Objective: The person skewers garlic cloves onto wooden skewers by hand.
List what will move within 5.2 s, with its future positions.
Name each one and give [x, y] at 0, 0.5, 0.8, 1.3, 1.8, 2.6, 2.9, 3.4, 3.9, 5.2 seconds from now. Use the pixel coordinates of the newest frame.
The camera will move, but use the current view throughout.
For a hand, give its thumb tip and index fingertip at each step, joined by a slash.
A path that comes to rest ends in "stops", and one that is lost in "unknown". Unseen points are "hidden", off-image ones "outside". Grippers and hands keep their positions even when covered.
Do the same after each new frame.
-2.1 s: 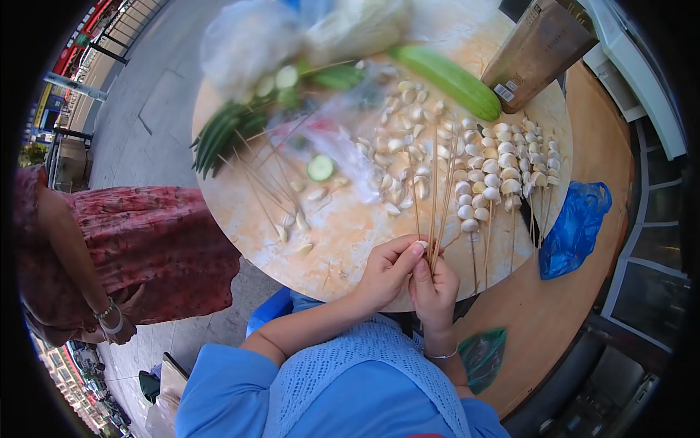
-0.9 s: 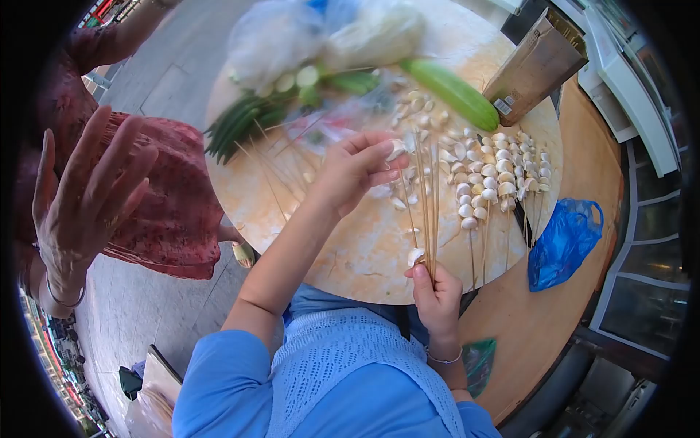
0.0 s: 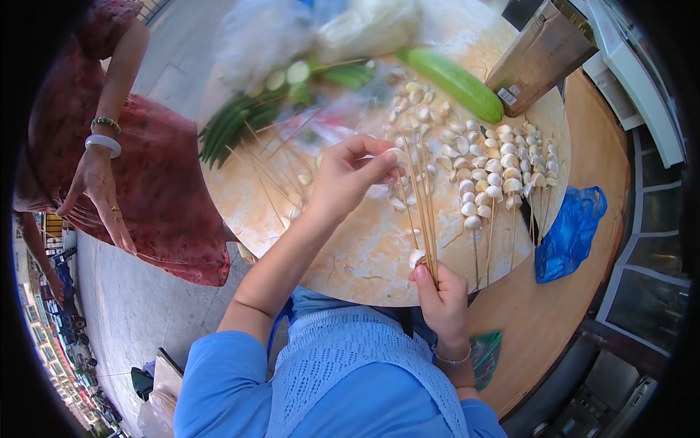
bunch of wooden skewers: [424, 210] [432, 218] [442, 220] [444, 216] [462, 201] [498, 238] [501, 231] [474, 221] [471, 218] [478, 211]
wooden skewer with garlic: [411, 224] [412, 231] [418, 236] [418, 235] [439, 208] [459, 245] [478, 240] [452, 229] [454, 224] [456, 218]
white garlic clove: [417, 258] [416, 262] [420, 265] [421, 260] [428, 267] [441, 279] [470, 267] [449, 258] [450, 255] [454, 250]
white garlic clove: [394, 157] [397, 152] [399, 170] [410, 163] [434, 223] [448, 264] [474, 253] [450, 245] [450, 243] [454, 236]
left hand: [390, 156]/[391, 149] [399, 147]/[414, 164] [407, 162]/[419, 179] [403, 155]/[419, 174] [445, 218]/[445, 238] [438, 197]/[438, 185] [388, 154]/[393, 144] [407, 142]/[408, 128] [409, 127]/[409, 115] [436, 102]/[436, 90]
right hand: [419, 270]/[414, 274] [417, 269]/[410, 278] [416, 274]/[414, 278] [424, 271]/[414, 272] [437, 252]/[427, 247] [442, 285]/[415, 289] [474, 279]/[456, 281] [454, 271]/[438, 269] [455, 270]/[439, 270] [456, 264]/[441, 264]

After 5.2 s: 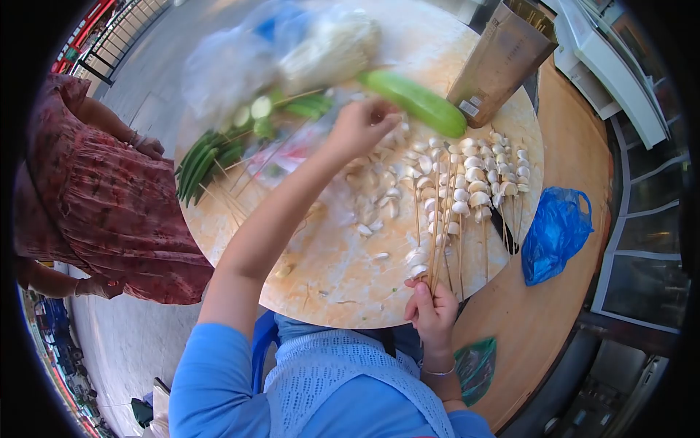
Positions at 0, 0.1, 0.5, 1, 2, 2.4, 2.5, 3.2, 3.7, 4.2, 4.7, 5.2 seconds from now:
bunch of wooden skewers: [440, 230] [437, 225] [437, 223] [435, 227] [428, 239] [424, 243] [422, 244] [448, 236] [413, 231] [407, 231] stops
wooden skewer with garlic: [418, 239] [416, 236] [415, 230] [417, 234] [413, 249] [408, 255] [406, 257] [427, 249] [398, 245] [393, 245] stops
white garlic clove: [418, 270] [416, 268] [416, 263] [419, 266] [418, 282] [413, 288] [412, 289] [430, 277] [404, 273] [400, 273] stops
white garlic clove: [417, 257] [415, 255] [414, 248] [416, 251] [415, 270] [408, 276] [408, 278] [428, 263] [401, 260] [395, 260] stops
cream garlic clove: [392, 118] [398, 129] [401, 152] [401, 154] [399, 184] [390, 194] [390, 196] [426, 246] [397, 244] [391, 243] stops
pale garlic clove: hidden hidden hidden hidden hidden hidden hidden hidden [362, 160] [372, 172] [372, 176] [372, 182]
left hand: [392, 125]/[392, 112] [394, 129]/[396, 122] [393, 147]/[403, 138] [394, 150]/[403, 143] [398, 177]/[410, 188] [390, 192]/[400, 207] [392, 195]/[401, 212] [364, 168]/[357, 157] [368, 161]/[372, 152] [364, 172]/[374, 163] [365, 177]/[373, 168] [362, 175]/[377, 179]
right hand: [421, 285]/[406, 285] [421, 283]/[407, 284] [419, 278]/[408, 279] [422, 280]/[413, 281] [422, 295]/[415, 295] [417, 300]/[410, 303] [416, 300]/[409, 302] [432, 289]/[421, 290] [409, 286]/[401, 288] [404, 286]/[397, 289] stops

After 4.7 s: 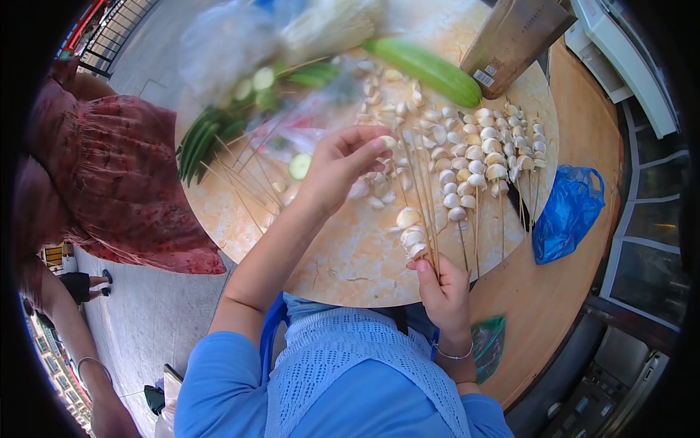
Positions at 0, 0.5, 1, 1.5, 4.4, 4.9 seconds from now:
bunch of wooden skewers: [425, 206] [423, 203] [429, 202] [429, 211] hidden [420, 241]
wooden skewer with garlic: [410, 221] [406, 220] [409, 219] [413, 230] hidden [406, 247]
pale garlic clove: [387, 142] [387, 149] [390, 149] [411, 207] hidden hidden
left hand: [380, 142]/[388, 133] [376, 141]/[392, 146] [379, 136]/[401, 142] [413, 203]/[425, 211] unknown

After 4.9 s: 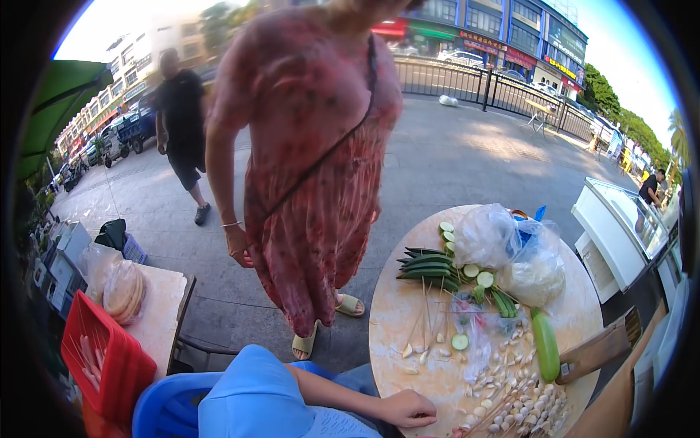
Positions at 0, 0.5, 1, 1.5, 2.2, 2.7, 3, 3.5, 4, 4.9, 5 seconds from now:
bunch of wooden skewers: [487, 416] [491, 413] [498, 435] [494, 430] [503, 417] [490, 398] [490, 396] [489, 393] [490, 395] [499, 387] [497, 387]
wooden skewer with garlic: [476, 415] [476, 414] [487, 430] [487, 424] [493, 413] [478, 400] [478, 399] [479, 398] [476, 398] [487, 388] [485, 388]
white garlic clove: hidden hidden outside [473, 437] [482, 430] [473, 418] [473, 416] [476, 415] [472, 417] [481, 403] [478, 404]
white garlic clove: hidden hidden [478, 436] [478, 433] [486, 423] [476, 411] [475, 409] [478, 408] [474, 409] [483, 396] [481, 397]
cream garlic clove: hidden hidden [486, 429] [484, 427] [491, 415] [477, 402] [477, 400] [479, 399] [475, 400] [487, 387] [485, 388]
pale garlic clove: hidden hidden [495, 424] [490, 420] [496, 408] [480, 394] [479, 391] [481, 390] [478, 391] [489, 379] [488, 380]
pale garlic clove: hidden hidden hidden hidden [507, 366] [498, 352] [498, 353] [497, 354] [497, 357] [492, 371] [491, 371]
right hand: [458, 432]/[453, 433] [463, 429]/[456, 432] outside outside [479, 434]/[472, 435] [477, 423]/[467, 425] [476, 421]/[467, 423] [480, 419]/[471, 422] [473, 421]/[465, 422] [481, 409]/[471, 409] [479, 410]/[469, 410]

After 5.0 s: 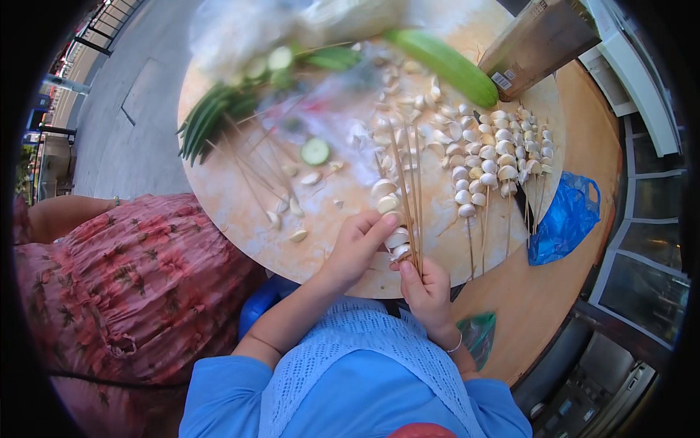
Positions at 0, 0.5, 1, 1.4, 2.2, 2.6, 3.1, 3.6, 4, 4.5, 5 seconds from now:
bunch of wooden skewers: [410, 203] [476, 216] [478, 221] [475, 216] [467, 219] [456, 212] [440, 209] [436, 211] [436, 208] [430, 208] [555, 152]
wooden skewer with garlic: [393, 220] [453, 224] [454, 228] [450, 227] [443, 225] [430, 226] [420, 223] [419, 225] [419, 224] [413, 225] [538, 160]
white garlic clove: [400, 252] [450, 255] [453, 258] [450, 255] [445, 256] [437, 261] [430, 258] [429, 261] [429, 261] [423, 261] [540, 188]
white garlic clove: [397, 238] [451, 241] [455, 244] [451, 242] [446, 242] [435, 247] [427, 245] [426, 247] [425, 246] [419, 247] [542, 177]
cream garlic clove: [393, 219] [453, 224] [457, 229] [453, 226] [446, 227] [434, 229] [422, 228] [421, 230] [420, 228] [414, 230] [544, 163]
pale garlic clove: [388, 204] [454, 209] [459, 214] [455, 212] [447, 213] [432, 211] [419, 210] [417, 213] [416, 210] [410, 214] [545, 151]
pale garlic clove: [383, 187] [455, 194] [459, 201] [456, 199] [446, 199] [428, 195] [414, 194] [412, 196] [412, 193] [406, 199] [546, 140]
white garlic clove: hidden hidden hidden hidden hidden [417, 137] [408, 142] [404, 151] [404, 158] [404, 182] [548, 129]
left hand: [386, 218]/[404, 223] [379, 156]/[382, 145] [396, 141]/[404, 128] [424, 127]/[428, 119] [422, 113]/[429, 101] [412, 140]/[416, 124] [401, 144]/[410, 133] [398, 153]/[404, 140] [393, 151]/[402, 145] [401, 177]/[400, 186] [379, 190]/[394, 189]
right hand: [405, 265]/[393, 268] [451, 267]/[436, 269] [455, 268]/[441, 269] [450, 266]/[438, 266] [443, 269]/[435, 268] [440, 274]/[429, 275] [433, 271]/[426, 273] [435, 271]/[427, 274] [432, 271]/[425, 274] [423, 271]/[419, 271] [542, 200]/[534, 204]

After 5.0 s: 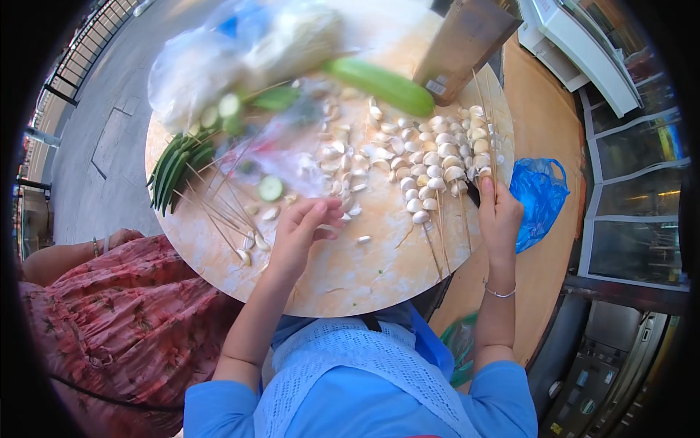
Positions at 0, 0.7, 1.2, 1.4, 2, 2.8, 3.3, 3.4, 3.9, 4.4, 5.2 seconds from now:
bunch of wooden skewers: [490, 131] [532, 177] [503, 183] [505, 184] [504, 201] [476, 215] [447, 229] [417, 255] [405, 249] [351, 224] [342, 215]
white garlic clove: hidden hidden hidden hidden hidden hidden hidden hidden hidden [293, 177] [278, 172]
left hand: [319, 204]/[336, 203] [360, 94]/[349, 74] [373, 135]/[361, 118] [368, 145]/[362, 131] [300, 70]/[300, 68] [364, 143]/[368, 132] [348, 191]/[355, 176] [352, 189]/[358, 174] [364, 196]/[369, 187] [284, 179]/[292, 168] [267, 173]/[272, 166]
right hand: [488, 181]/[483, 189] [512, 220]/[500, 219] [485, 233]/[472, 233] [485, 234]/[471, 234] [485, 251]/[471, 250] [457, 257]/[446, 258] [437, 281]/[423, 269] [420, 292]/[408, 283] [403, 295]/[399, 274] [361, 272]/[365, 270] [349, 270]/[350, 260]

